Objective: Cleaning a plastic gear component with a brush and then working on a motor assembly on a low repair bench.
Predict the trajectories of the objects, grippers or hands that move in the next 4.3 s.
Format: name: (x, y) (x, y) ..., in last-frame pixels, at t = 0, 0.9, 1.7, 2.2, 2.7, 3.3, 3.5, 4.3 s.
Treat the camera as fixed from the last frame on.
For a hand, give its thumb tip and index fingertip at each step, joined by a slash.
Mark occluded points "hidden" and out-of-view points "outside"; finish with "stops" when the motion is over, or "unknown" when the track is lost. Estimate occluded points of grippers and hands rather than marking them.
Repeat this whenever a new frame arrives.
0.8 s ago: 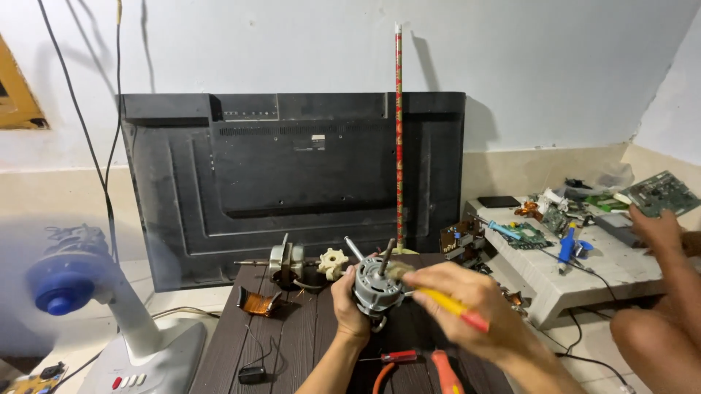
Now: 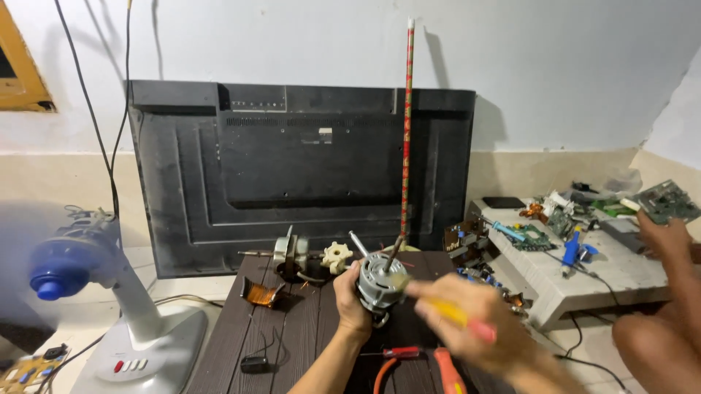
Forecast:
silver fan motor with shaft: (380, 285) (391, 293) (404, 303) (403, 305) (405, 309) (393, 302) (390, 298) (374, 286)
yellow brush with red tip: (442, 306) (433, 294) (428, 248) (437, 236) (425, 239) (466, 234) (469, 280) (481, 326)
left hand: (354, 268)/(382, 260) (372, 273)/(386, 258) (387, 280)/(395, 268) (382, 286)/(398, 273) (382, 288)/(398, 276) (370, 286)/(392, 271) (365, 282)/(389, 265) (342, 272)/(368, 264)
right hand: (426, 304)/(413, 286) (415, 297)/(404, 279) (402, 264)/(410, 266) (417, 245)/(436, 249) (408, 240)/(415, 249) (449, 232)/(454, 250) (448, 270)/(454, 289) (442, 339)/(441, 329)

